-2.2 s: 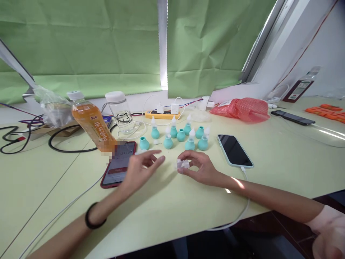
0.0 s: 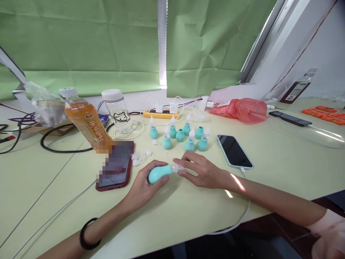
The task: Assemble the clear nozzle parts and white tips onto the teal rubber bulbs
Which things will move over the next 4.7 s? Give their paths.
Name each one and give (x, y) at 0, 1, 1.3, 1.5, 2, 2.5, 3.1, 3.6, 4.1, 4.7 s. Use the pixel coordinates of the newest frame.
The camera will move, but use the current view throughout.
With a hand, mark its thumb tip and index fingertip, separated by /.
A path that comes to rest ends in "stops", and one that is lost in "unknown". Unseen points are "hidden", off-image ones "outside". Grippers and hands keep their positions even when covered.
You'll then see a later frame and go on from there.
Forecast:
teal rubber bulb: (159, 173) (163, 184) (162, 186) (154, 185) (140, 183) (144, 186) (146, 188) (147, 193) (150, 188) (143, 139)
clear plastic nozzle part: (177, 168) (179, 181) (178, 182) (170, 181) (154, 177) (159, 179) (160, 181) (161, 185) (162, 180) (140, 131)
white pointed tip: hidden hidden hidden hidden hidden (166, 167) (169, 177) (170, 180) (170, 174) (139, 125)
left hand: (167, 177)/(168, 168) (175, 188)/(171, 180) (174, 193)/(172, 180) (166, 187)/(165, 180) (151, 179)/(154, 174) (158, 185)/(158, 179) (161, 189)/(163, 184) (160, 193)/(163, 183) (162, 187)/(165, 179) (143, 133)/(140, 128)
right hand: (181, 174)/(173, 163) (179, 187)/(179, 187) (176, 189)/(177, 193) (166, 177)/(166, 170) (152, 154)/(149, 152) (167, 177)/(167, 166) (171, 187)/(165, 174) (172, 192)/(169, 181) (170, 182)/(165, 174) (171, 167)/(166, 169)

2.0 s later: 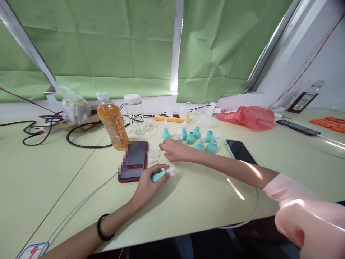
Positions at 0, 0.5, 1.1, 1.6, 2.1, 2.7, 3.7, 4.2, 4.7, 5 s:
teal rubber bulb: (158, 176) (162, 178) (163, 180) (164, 185) (168, 180) (158, 138) stops
clear plastic nozzle part: (170, 171) (175, 173) (176, 175) (177, 178) (179, 173) (156, 131) stops
white pointed tip: hidden (183, 162) (184, 172) (185, 175) (187, 168) (155, 126) stops
left hand: (168, 173)/(169, 169) (176, 177)/(174, 174) (178, 182)/(178, 178) (176, 185)/(178, 178) (180, 180)/(181, 172) (158, 133)/(155, 128) (158, 159)/(161, 152) (176, 162)/(178, 156) (185, 175)/(188, 169) (187, 175)/(188, 169)
right hand: (166, 152)/(163, 151) (185, 170)/(183, 161) (187, 180)/(181, 169) (188, 185)/(184, 175) (188, 175)/(183, 167) (186, 163)/(181, 165) (181, 163)/(176, 166) (193, 165)/(190, 164) (191, 167)/(188, 166) (192, 169)/(189, 167)

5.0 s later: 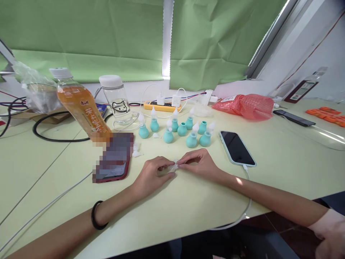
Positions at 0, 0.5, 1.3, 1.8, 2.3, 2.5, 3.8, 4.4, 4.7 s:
teal rubber bulb: (182, 129) (182, 129) (182, 129) (182, 129) (182, 129) (182, 129) (196, 108) (163, 168) (161, 170)
clear plastic nozzle part: (174, 168) (173, 168) (173, 166) (173, 170) (175, 170) (176, 170) (194, 156) (186, 163) (181, 168)
left hand: (174, 173)/(176, 166) (173, 172)/(176, 167) (176, 172)/(175, 164) (176, 176)/(173, 171) (178, 175)/(175, 169) (178, 175)/(174, 172) (193, 111)/(192, 106) (175, 174)/(172, 166) (173, 175)/(170, 169)
right hand: (180, 166)/(177, 165) (178, 168)/(175, 168) (178, 171)/(173, 163) (178, 176)/(173, 167) (179, 176)/(174, 167) (177, 178)/(173, 167) (190, 163)/(187, 151) (186, 171)/(183, 159) (183, 175)/(178, 164)

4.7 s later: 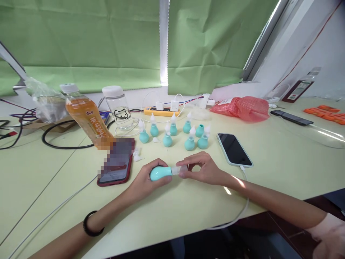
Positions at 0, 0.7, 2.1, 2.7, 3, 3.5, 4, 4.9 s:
teal rubber bulb: (160, 173) (163, 180) (134, 182) (152, 179) (151, 181) (151, 187) (150, 135) (179, 139)
clear plastic nozzle part: (178, 170) (177, 175) (147, 172) (163, 173) (162, 175) (162, 178) (149, 119) (180, 132)
white pointed tip: (137, 158) (137, 158) hidden (171, 171) (170, 171) (169, 175) (149, 110) (180, 126)
left hand: (171, 177)/(168, 172) (171, 181)/(171, 173) (147, 178)/(147, 175) (165, 177)/(167, 172) (165, 179)/(167, 173) (163, 182)/(166, 174) (153, 122)/(152, 121) (176, 119)/(173, 113)
right hand: (181, 177)/(175, 167) (177, 175)/(176, 181) (138, 163)/(139, 160) (176, 174)/(171, 170) (176, 174)/(170, 170) (174, 180)/(167, 173) (172, 173)/(170, 170) (176, 160)/(170, 154)

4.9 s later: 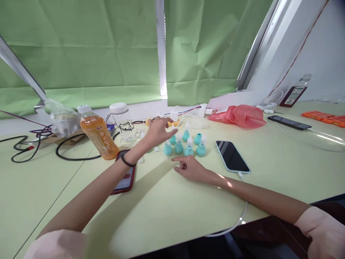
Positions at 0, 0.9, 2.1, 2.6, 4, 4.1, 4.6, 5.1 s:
clear plastic nozzle part: hidden (162, 165) (171, 176) (173, 176) (176, 176) (178, 172) (196, 143) (205, 127)
left hand: (174, 130)/(171, 125) (165, 168)/(167, 163) (174, 178)/(175, 174) (172, 175)/(174, 172) (174, 175)/(175, 170) (168, 163)/(169, 158) (156, 152)/(160, 155) (163, 161)/(163, 162)
right hand: (176, 168)/(170, 162) (177, 172)/(177, 173) (176, 178)/(170, 175) (178, 176)/(169, 172) (177, 176)/(174, 177) (178, 171)/(177, 173) (199, 142)/(195, 141) (201, 130)/(201, 130)

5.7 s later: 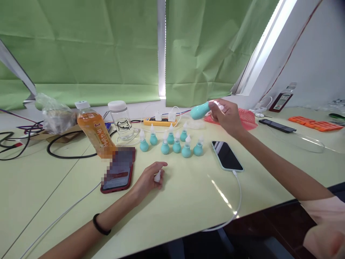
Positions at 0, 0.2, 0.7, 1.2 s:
teal rubber bulb: (199, 112) (161, 172) (156, 174) (159, 177)
clear plastic nozzle part: (220, 107) (178, 161) (175, 169) (175, 170)
left hand: (163, 165)/(167, 165) (160, 163)/(169, 167) (165, 176)/(165, 174) (168, 181)/(168, 174)
right hand: (208, 109)/(203, 113) (171, 159)/(171, 159) (174, 176)/(174, 171) (174, 173)/(172, 173)

